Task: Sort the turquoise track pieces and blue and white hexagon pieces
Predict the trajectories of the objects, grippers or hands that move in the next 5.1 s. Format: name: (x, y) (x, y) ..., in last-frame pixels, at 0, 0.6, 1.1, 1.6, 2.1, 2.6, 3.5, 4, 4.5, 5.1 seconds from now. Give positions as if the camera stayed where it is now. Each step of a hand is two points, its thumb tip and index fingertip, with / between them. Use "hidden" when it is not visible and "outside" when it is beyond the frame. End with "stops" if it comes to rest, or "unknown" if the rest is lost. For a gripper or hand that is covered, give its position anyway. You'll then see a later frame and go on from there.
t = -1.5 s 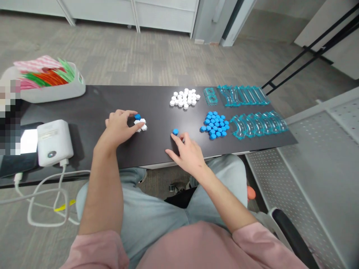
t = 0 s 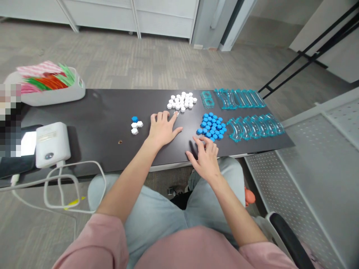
white hexagon piece: (140, 124) (139, 124) (165, 116) (164, 120) (166, 120) (171, 110) hidden hidden hidden hidden
white hexagon piece: (134, 125) (134, 125) hidden hidden hidden (142, 126) (167, 111) (168, 109) hidden hidden
white hexagon piece: (135, 131) (135, 131) (135, 131) (135, 131) (135, 131) (135, 131) (139, 131) (144, 127) (169, 114) (174, 112)
left hand: (181, 127)/(176, 113) (131, 119)/(129, 113) (138, 122)/(136, 117) (138, 125)/(137, 122) (139, 126)/(137, 124) (146, 126)/(144, 125) (140, 131)/(135, 126) (135, 117)/(132, 115) (140, 122)/(139, 120) (142, 116)/(142, 113)
right hand: (188, 151)/(193, 137) (142, 136)/(140, 122) (161, 123)/(165, 113) (162, 120)/(162, 117) (167, 120)/(165, 119) (167, 120)/(170, 107) (163, 120)/(166, 110) (151, 137)/(145, 127) (165, 122)/(168, 115) (159, 132)/(156, 131)

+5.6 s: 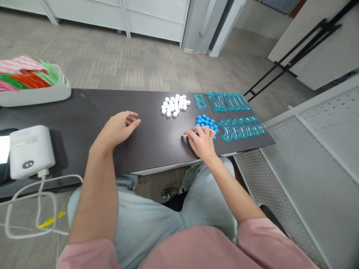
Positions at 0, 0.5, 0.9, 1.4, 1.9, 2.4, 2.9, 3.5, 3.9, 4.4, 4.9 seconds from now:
left hand: (141, 121)/(138, 118) (150, 125)/(148, 122) (151, 125)/(141, 118) (150, 126)/(139, 116) (150, 126)/(138, 116) (150, 126)/(139, 116) (150, 125)/(140, 116) (150, 125)/(139, 116) (150, 125)/(139, 116) (149, 124)/(140, 116) (174, 115)/(157, 105)
right hand: (189, 136)/(183, 135) (198, 193)/(194, 196) (199, 206)/(197, 198) (201, 207)/(197, 193) (202, 209)/(198, 195) (202, 209)/(199, 195) (203, 209)/(199, 196) (203, 209)/(199, 197) (203, 209)/(199, 196) (202, 208)/(196, 197) (200, 203)/(194, 193)

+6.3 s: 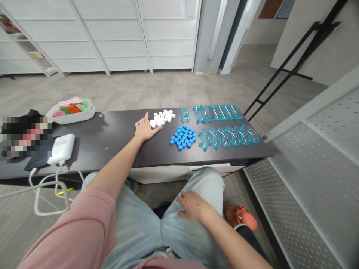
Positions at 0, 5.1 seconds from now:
right hand: (176, 216)/(178, 203) (178, 236)/(170, 221)

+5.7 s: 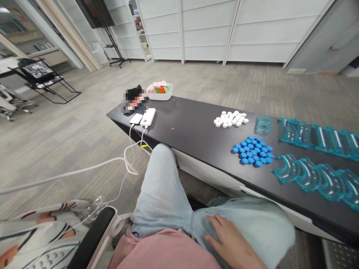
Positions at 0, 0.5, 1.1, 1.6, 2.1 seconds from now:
shallow cardboard box: hidden (119, 71) (180, 111) (178, 117) (178, 117)
right hand: (209, 238)/(204, 219) (212, 230)/(208, 213) stops

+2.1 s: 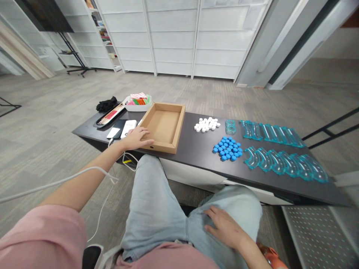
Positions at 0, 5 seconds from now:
right hand: (208, 228)/(202, 216) (175, 219)/(173, 221)

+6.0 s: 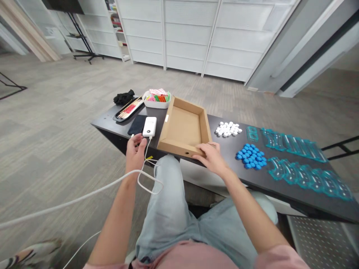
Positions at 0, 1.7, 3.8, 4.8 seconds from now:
shallow cardboard box: (186, 129) (196, 129) (182, 129) (182, 129)
left hand: (146, 137)/(141, 135) (214, 165)/(202, 136) unknown
right hand: (193, 154)/(193, 150) (211, 178)/(205, 173) (233, 158)/(242, 147) (237, 157)/(246, 147)

